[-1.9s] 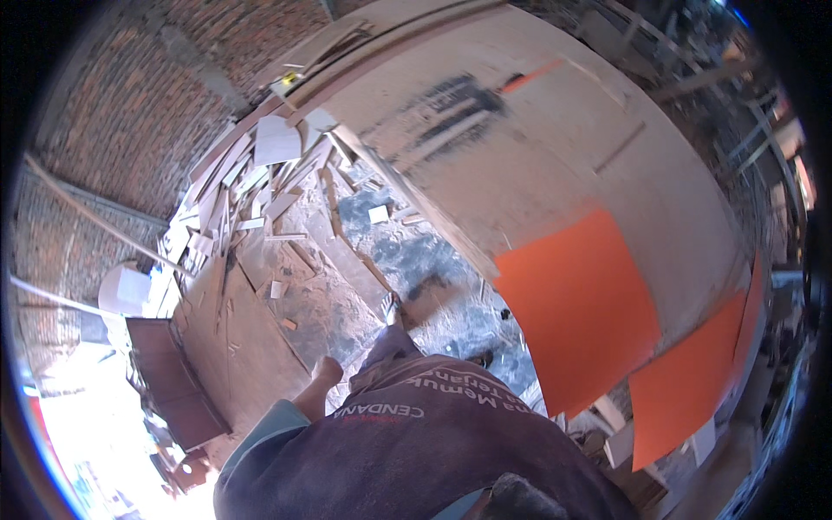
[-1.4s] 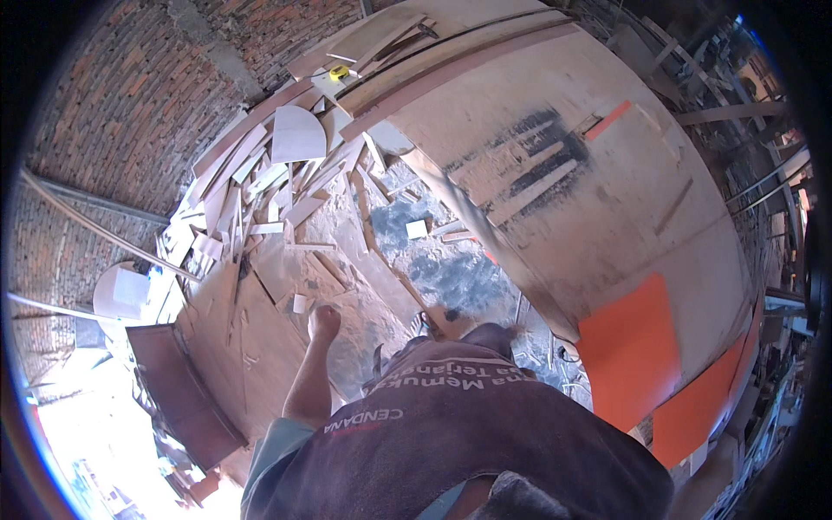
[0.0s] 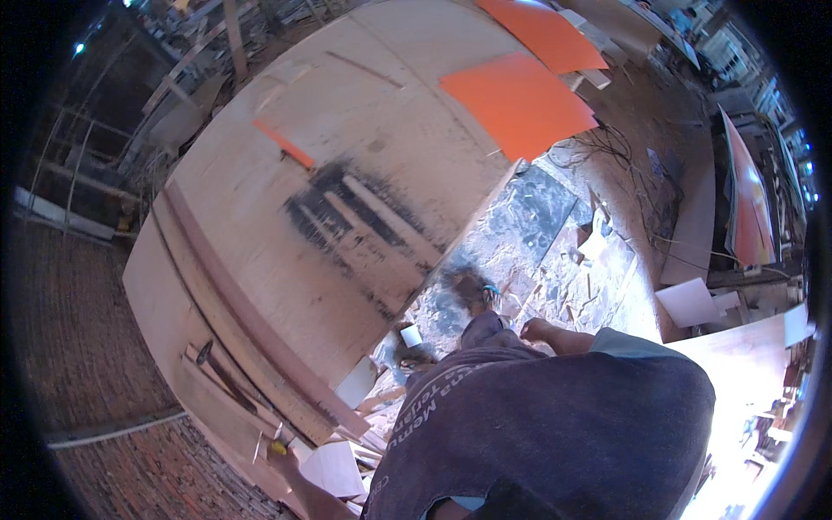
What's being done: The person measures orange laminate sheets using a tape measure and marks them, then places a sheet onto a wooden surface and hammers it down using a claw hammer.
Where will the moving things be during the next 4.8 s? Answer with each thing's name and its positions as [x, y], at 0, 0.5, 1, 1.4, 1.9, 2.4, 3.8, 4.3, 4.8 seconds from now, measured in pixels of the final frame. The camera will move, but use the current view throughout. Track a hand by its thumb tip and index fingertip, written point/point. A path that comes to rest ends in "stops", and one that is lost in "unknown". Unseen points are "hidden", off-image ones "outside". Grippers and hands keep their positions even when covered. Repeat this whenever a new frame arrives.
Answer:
yellow tape measure: [277, 448] [406, 335] [591, 137] [617, 145] [589, 101] [590, 85] [504, 45] stops
left hand: [289, 445]/[266, 438] [304, 324]/[265, 331] [591, 134]/[586, 125] [610, 138]/[608, 139] [580, 99]/[576, 107] [496, 80]/[493, 83] [508, 114]/[472, 107] [521, 68]/[497, 58] [523, 74]/[500, 62]
right hand: [519, 340]/[521, 339] [568, 262]/[569, 258] [600, 152]/[607, 124] [618, 150]/[616, 128] [588, 103]/[577, 96] [588, 87]/[584, 86] [506, 42]/[503, 44] stops

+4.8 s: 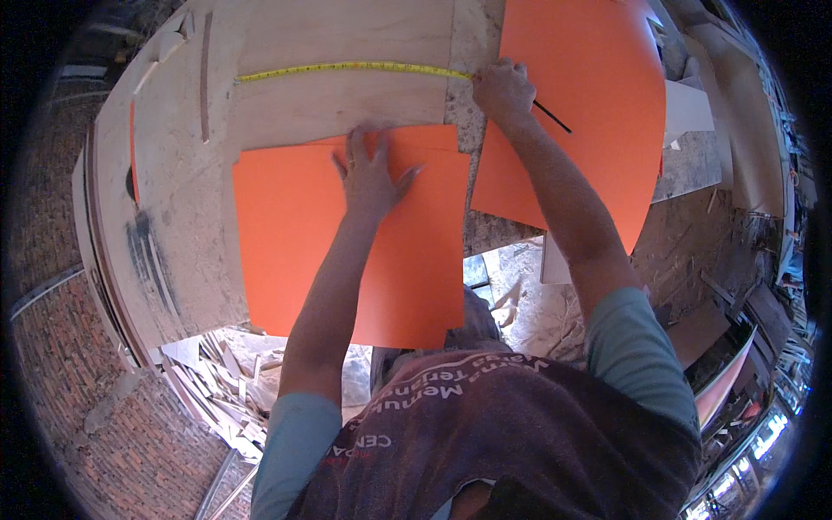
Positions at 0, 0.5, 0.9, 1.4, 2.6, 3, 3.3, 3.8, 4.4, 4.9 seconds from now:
yellow tape measure: [482, 79] [481, 80] [482, 80] [481, 81] [478, 81] [485, 207] [456, 239] [439, 215] [400, 232] [363, 261]
left hand: [415, 168]/[383, 127] [327, 221]/[288, 205] [328, 219]/[291, 204] [326, 220]/[289, 204] [327, 220]/[290, 205] [327, 220]/[291, 205] [355, 190]/[336, 168] [421, 146]/[413, 119] [408, 178]/[408, 190] [379, 213]/[384, 222]
right hand: [479, 79]/[484, 78] [484, 80]/[492, 79] [484, 81]/[492, 80] [484, 82]/[491, 83] [478, 81]/[487, 80] [471, 182]/[472, 189] [450, 210]/[449, 220] [430, 186]/[432, 196] [395, 197]/[390, 210] [444, 22]/[446, 22]

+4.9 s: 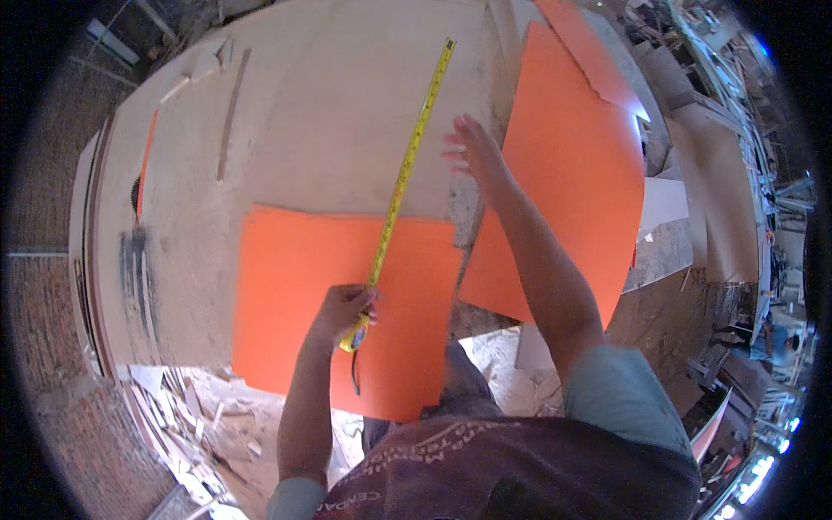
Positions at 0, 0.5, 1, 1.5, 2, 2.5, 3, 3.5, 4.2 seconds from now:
yellow tape measure: [354, 334] [379, 324] [393, 316] [395, 314] [396, 320] [395, 316] [388, 314] [387, 314] [397, 320]
left hand: [374, 292]/[377, 301] [392, 281]/[395, 296] [398, 271]/[400, 292] [403, 267]/[404, 286] [402, 272]/[400, 295] [404, 266]/[401, 291] [405, 268]/[399, 293] [400, 260]/[399, 288] [406, 272]/[404, 291]
right hand: [457, 121]/[458, 119] [456, 104]/[457, 103] [452, 84]/[451, 78] [458, 73]/[457, 76] [457, 72]/[456, 75] [457, 68]/[457, 71] [457, 70]/[453, 73] [458, 71]/[459, 75] [461, 88]/[463, 89]

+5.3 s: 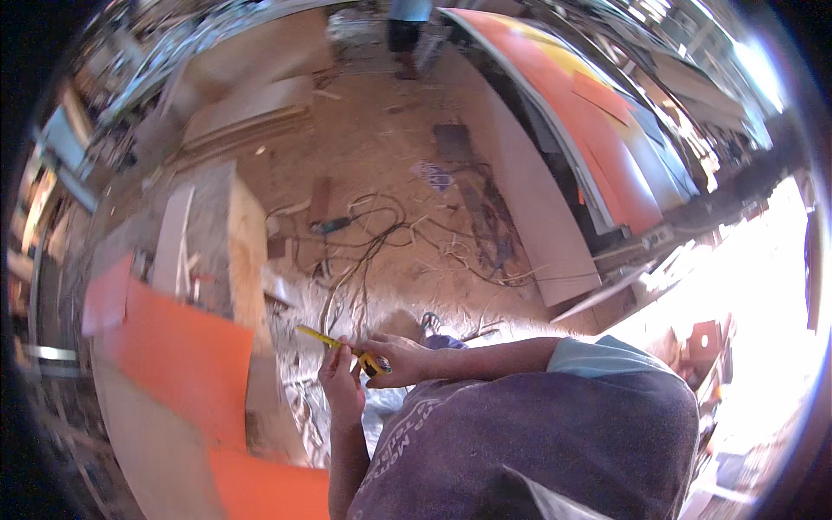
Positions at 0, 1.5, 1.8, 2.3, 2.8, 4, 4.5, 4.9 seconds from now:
yellow tape measure: [372, 364] [548, 216] [573, 218] [586, 223] [584, 229] stops
left hand: [343, 349]/[347, 341] [417, 148]/[417, 153] [435, 158]/[431, 161] [482, 145]/[478, 148] [464, 142]/[460, 145] [473, 136]/[468, 138] stops
right hand: [374, 385]/[357, 347] [559, 210]/[557, 214] [583, 213]/[579, 218] [591, 218]/[589, 224] [585, 222]/[585, 233] stops

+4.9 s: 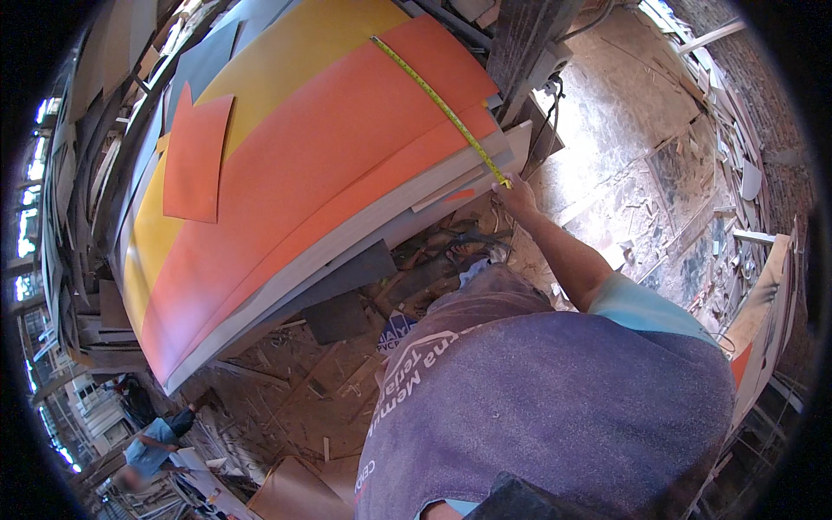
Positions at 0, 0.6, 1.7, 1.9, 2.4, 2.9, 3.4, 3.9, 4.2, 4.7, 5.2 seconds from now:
yellow tape measure: [504, 183] [505, 185] [506, 189] [502, 183] [500, 189] [502, 189] [478, 189] [410, 144] [413, 131] [360, 88] [398, 141]
long orange laminate sheet: [293, 173] [293, 173] [293, 173] [293, 173] [293, 173] [293, 173] [293, 173] [293, 173] [265, 210] [235, 193] [246, 182]
left hand: [395, 361]/[396, 361] [396, 361]/[398, 361] [396, 359]/[397, 358] [396, 359]/[396, 358] [395, 363]/[396, 363] [397, 359]/[398, 359] [412, 355]/[411, 356] [463, 370]/[461, 374] [449, 364]/[453, 365] [439, 374]/[444, 375] [427, 362]/[429, 364]
right hand: [496, 186]/[506, 177] [495, 187]/[507, 178] [496, 191]/[506, 181] [491, 186]/[500, 177] [490, 190]/[499, 184] [492, 189]/[502, 181] [465, 185]/[467, 178] [407, 124]/[406, 134] [411, 111]/[404, 120] [358, 68]/[342, 74] [387, 125]/[384, 137]

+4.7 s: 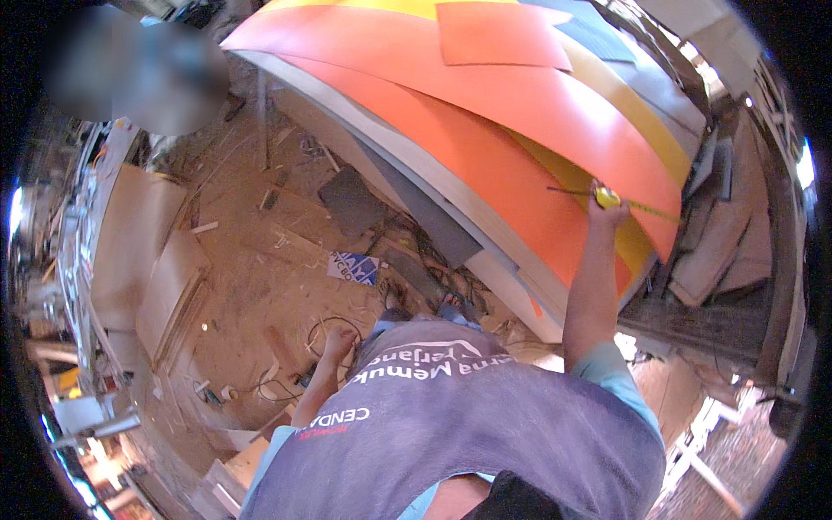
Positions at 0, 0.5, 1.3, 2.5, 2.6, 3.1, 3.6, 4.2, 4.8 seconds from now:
yellow tape measure: [606, 198] [573, 244] [468, 393] hidden hidden hidden hidden hidden [577, 160]
long orange laminate sheet: [487, 88] [514, 106] [573, 132] [566, 143] [559, 133] hidden hidden hidden hidden
stack of large laminate sheets with dark underside: [435, 179] [435, 179] [435, 179] [557, 263] [584, 249] [670, 220] [655, 133] [628, 83] [668, 110]
left hand: [357, 332]/[356, 337] [364, 317]/[361, 318] [521, 289]/[511, 302] [518, 271]/[527, 238] [536, 256]/[545, 229] [552, 192]/[547, 176] [578, 123]/[577, 107] [609, 63]/[617, 49] [578, 87]/[583, 69]
right hand: [624, 194]/[615, 180] [585, 232]/[573, 231] [470, 381]/[489, 394] [607, 285]/[596, 285] [621, 277]/[606, 275] [661, 252]/[646, 239] [496, 296]/[491, 294] [464, 274]/[462, 275] [576, 155]/[589, 142]

